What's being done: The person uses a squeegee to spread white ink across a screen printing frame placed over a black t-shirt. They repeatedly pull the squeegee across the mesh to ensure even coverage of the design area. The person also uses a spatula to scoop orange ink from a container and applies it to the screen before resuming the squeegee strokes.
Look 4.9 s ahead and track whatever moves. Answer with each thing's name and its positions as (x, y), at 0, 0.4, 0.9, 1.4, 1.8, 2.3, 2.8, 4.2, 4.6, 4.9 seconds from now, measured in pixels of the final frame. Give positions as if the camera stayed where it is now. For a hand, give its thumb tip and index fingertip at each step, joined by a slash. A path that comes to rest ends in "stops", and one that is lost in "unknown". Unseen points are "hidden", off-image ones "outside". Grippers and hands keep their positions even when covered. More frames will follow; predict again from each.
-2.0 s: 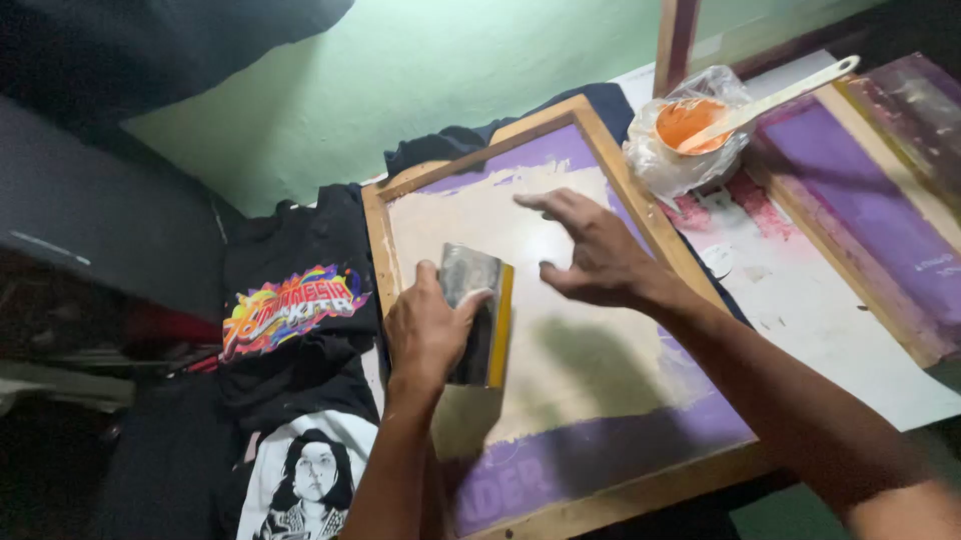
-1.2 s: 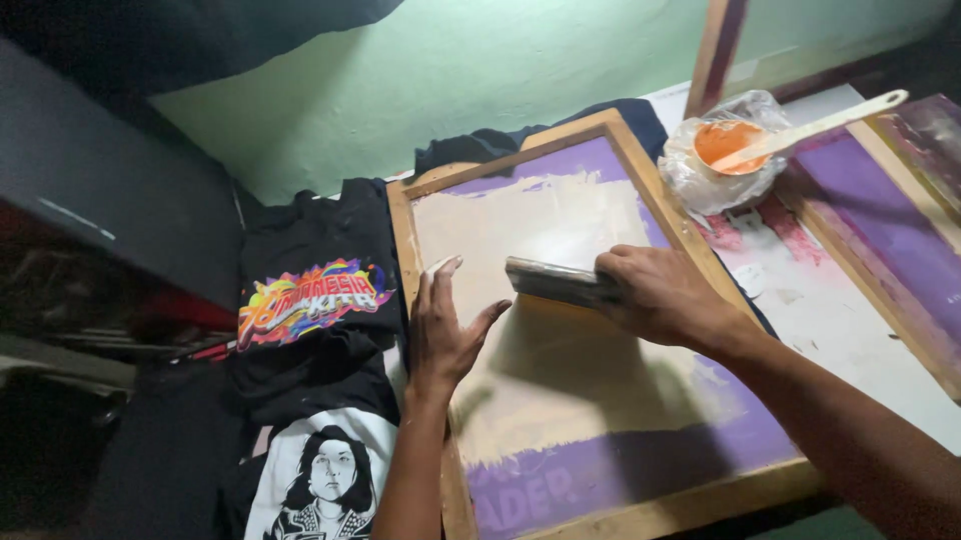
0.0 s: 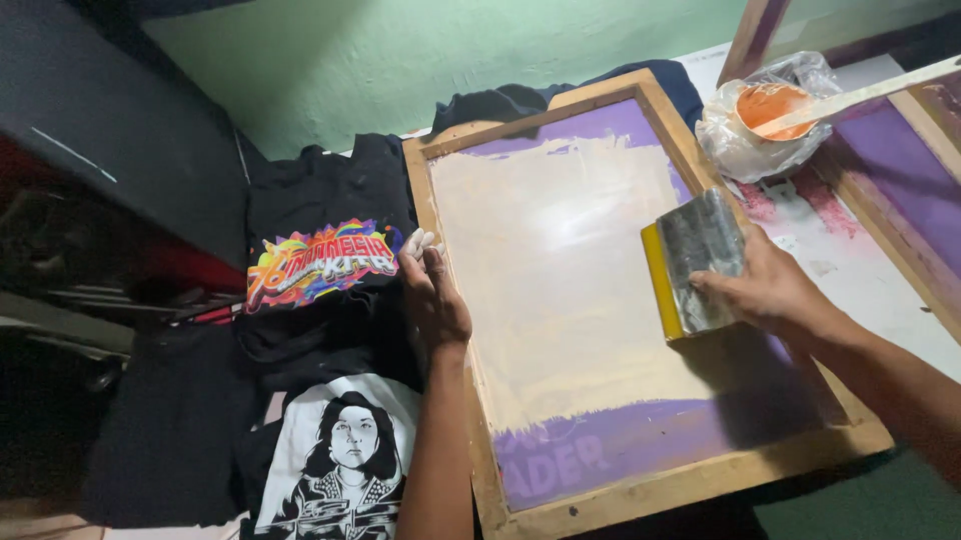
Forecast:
metal squeegee with yellow blade: (697, 267) (503, 249) (686, 219) (525, 220) (634, 227) (654, 244) (557, 226) (682, 208) (679, 246) (593, 204)
left hand: (424, 254)/(423, 234) (436, 250)/(433, 230) (539, 286)/(503, 265) (548, 338)/(507, 306) (569, 372)/(524, 335) (563, 396)/(524, 369) (549, 328)/(479, 303) (575, 388)/(531, 344) (568, 382)/(528, 345) (581, 328)/(535, 286)
right hand: (695, 276)/(718, 246) (498, 265)/(526, 236) (686, 230)/(722, 202) (531, 225)/(544, 206) (635, 236)/(659, 209) (665, 255)/(674, 221) (558, 235)/(569, 213) (675, 226)/(709, 197) (687, 262)/(706, 224) (597, 223)/(624, 185)

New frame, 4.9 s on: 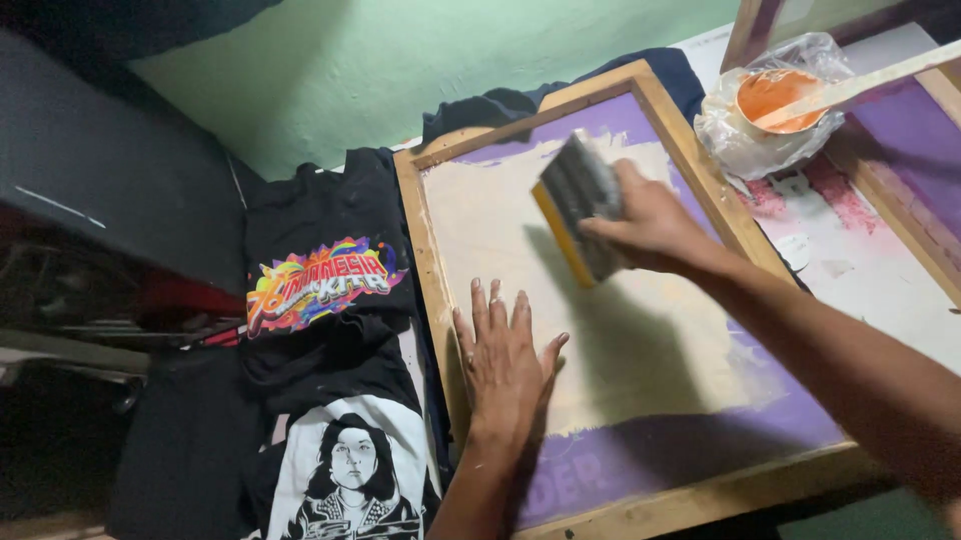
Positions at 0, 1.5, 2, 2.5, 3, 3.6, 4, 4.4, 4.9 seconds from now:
metal squeegee with yellow blade: (580, 210) (694, 198) (667, 275) (527, 228) (668, 176) (519, 189) (641, 164) (593, 273) (656, 322)
left hand: (569, 339)/(522, 297) (536, 320)/(500, 296) (521, 321)/(495, 290) (519, 318)/(491, 286) (525, 319)/(493, 286) (528, 320)/(493, 287) (520, 317)/(488, 287) (536, 338)/(511, 313) (574, 371)/(539, 321)
right hand: (584, 229)/(611, 188) (691, 220)/(730, 178) (670, 293)/(687, 249) (532, 240)/(544, 214) (669, 191)/(707, 165) (522, 200)/(541, 172) (641, 180)/(681, 146) (599, 288)/(620, 247) (666, 337)/(672, 304)

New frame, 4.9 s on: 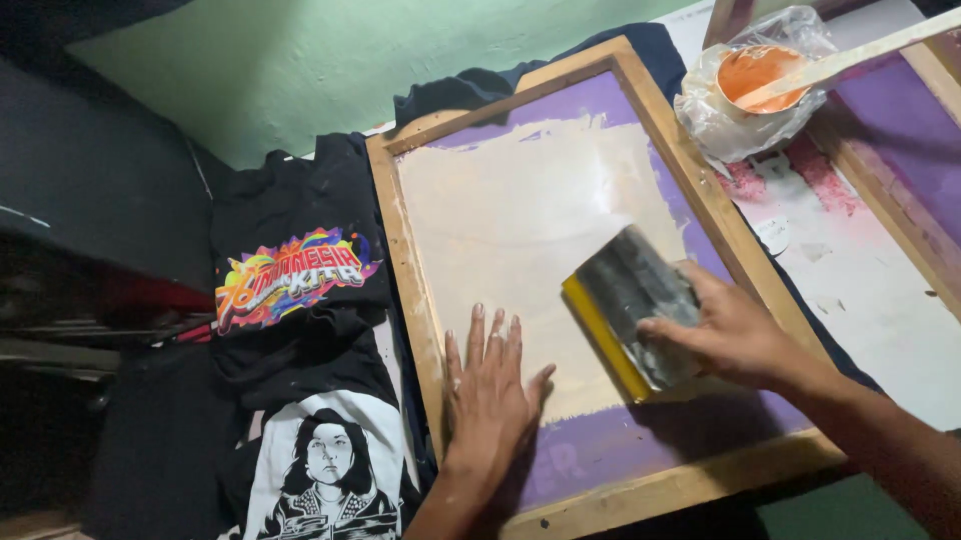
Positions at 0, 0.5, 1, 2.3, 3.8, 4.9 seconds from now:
metal squeegee with yellow blade: (635, 312) (622, 267) (712, 274) (486, 220) (491, 297) (561, 310)
left hand: (553, 365)/(517, 315) (507, 291)/(479, 253) (509, 370)/(490, 324) (423, 236)/(401, 162) (458, 329)/(472, 305) (520, 337)/(535, 304)
right hand: (644, 328)/(651, 293) (630, 290)/(652, 258) (719, 292)/(746, 261) (505, 225)/(489, 225) (525, 296)/(519, 285) (598, 311)/(582, 301)

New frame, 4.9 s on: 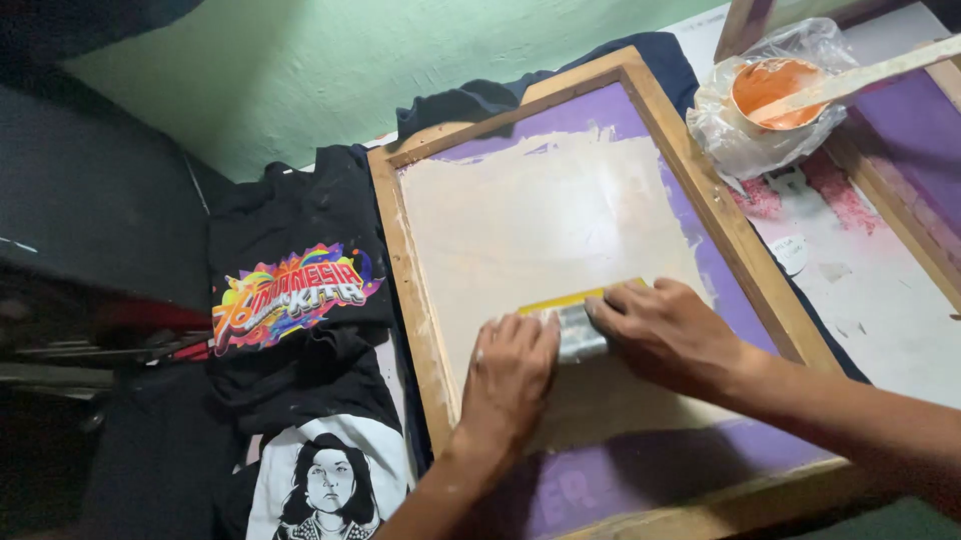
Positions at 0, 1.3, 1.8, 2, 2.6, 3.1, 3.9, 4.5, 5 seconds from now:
metal squeegee with yellow blade: (578, 326) (695, 324) (646, 336) (634, 337) (673, 332) (625, 439) (624, 429) stops
orange ink cup in plastic bag: (775, 102) (775, 102) (775, 102) (775, 102) (775, 102) (775, 102) (775, 102) (808, 119) (884, 278)
left hand: (535, 352)/(550, 319) (560, 395)/(532, 330) (609, 391)/(569, 309) (635, 372)/(613, 293) (614, 362)/(629, 311) (613, 509)/(612, 461) (708, 177)/(682, 100) (773, 101)/(773, 66) (815, 253)/(855, 210)
right hand: (616, 327)/(600, 316) (715, 323)/(695, 301) (706, 371)/(670, 318) (678, 352)/(647, 327) (744, 371)/(720, 289) (718, 481)/(692, 439) (775, 194)/(865, 114) (788, 199)/(857, 163) (837, 357)/(921, 322)

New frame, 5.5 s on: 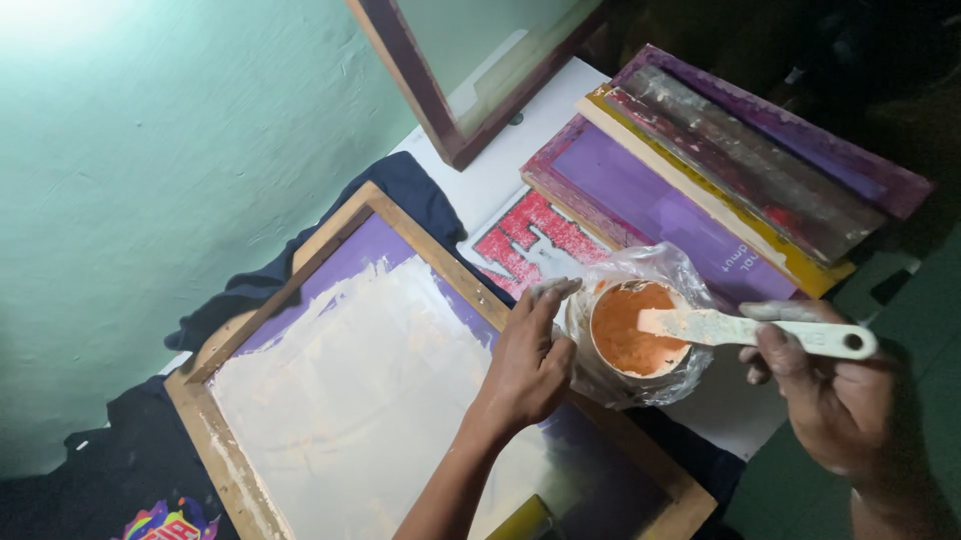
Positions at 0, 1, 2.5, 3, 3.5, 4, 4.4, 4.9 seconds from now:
long white spatula: (755, 332) (740, 323) (783, 314) (801, 305) (551, 397) (407, 413) (408, 415) (405, 427)
left hand: (561, 341)/(581, 286) (556, 357)/(575, 298) (557, 360)/(577, 304) (520, 385)/(536, 320) (346, 510)/(331, 460) outside/(306, 503) stops
right hand: (766, 334)/(749, 315) (751, 311)/(739, 311) (853, 292)/(833, 304) (919, 297)/(883, 291) (605, 402)/(571, 375) (464, 426)/(411, 428) (459, 427)/(411, 423) (472, 438)/(411, 438)

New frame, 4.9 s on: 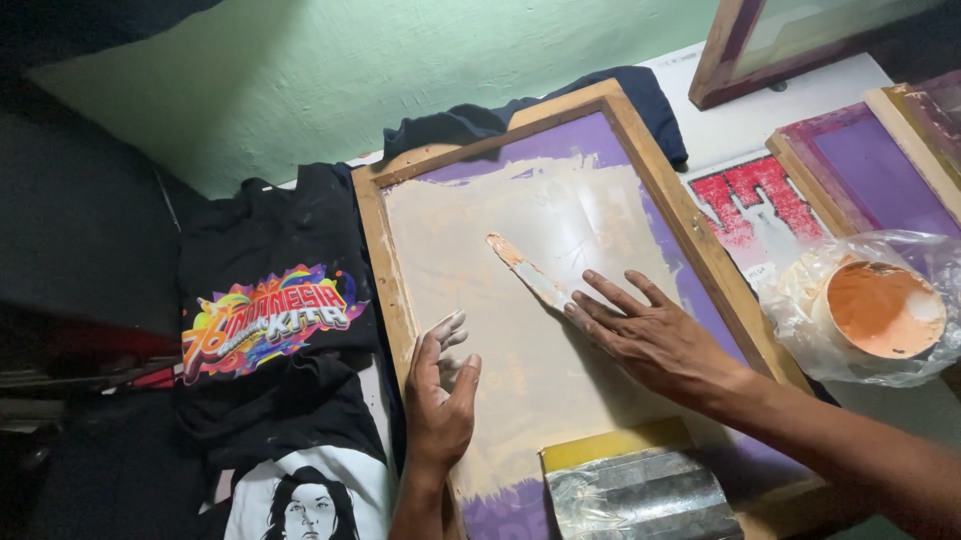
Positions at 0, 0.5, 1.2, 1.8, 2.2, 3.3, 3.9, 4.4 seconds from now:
orange ink cup in plastic bag: (878, 310) (878, 310) (878, 310) (878, 310) (878, 310) (821, 257) (742, 134) (871, 110)
long white spatula: (562, 300) (593, 280) (570, 297) (606, 306) outside outside stops
left hand: (471, 359)/(464, 319) (474, 362)/(466, 320) (476, 361)/(467, 321) (476, 361)/(465, 321) (481, 358)/(471, 316) (780, 291)/(784, 223) (708, 194)/(688, 98) (613, 303)/(640, 256)
right hand: (616, 340)/(568, 310) (616, 321)/(590, 284) (615, 333)/(565, 305) (626, 352)/(606, 314) outside (802, 329)/(837, 309) (743, 232)/(779, 185) (830, 376)/(811, 355)

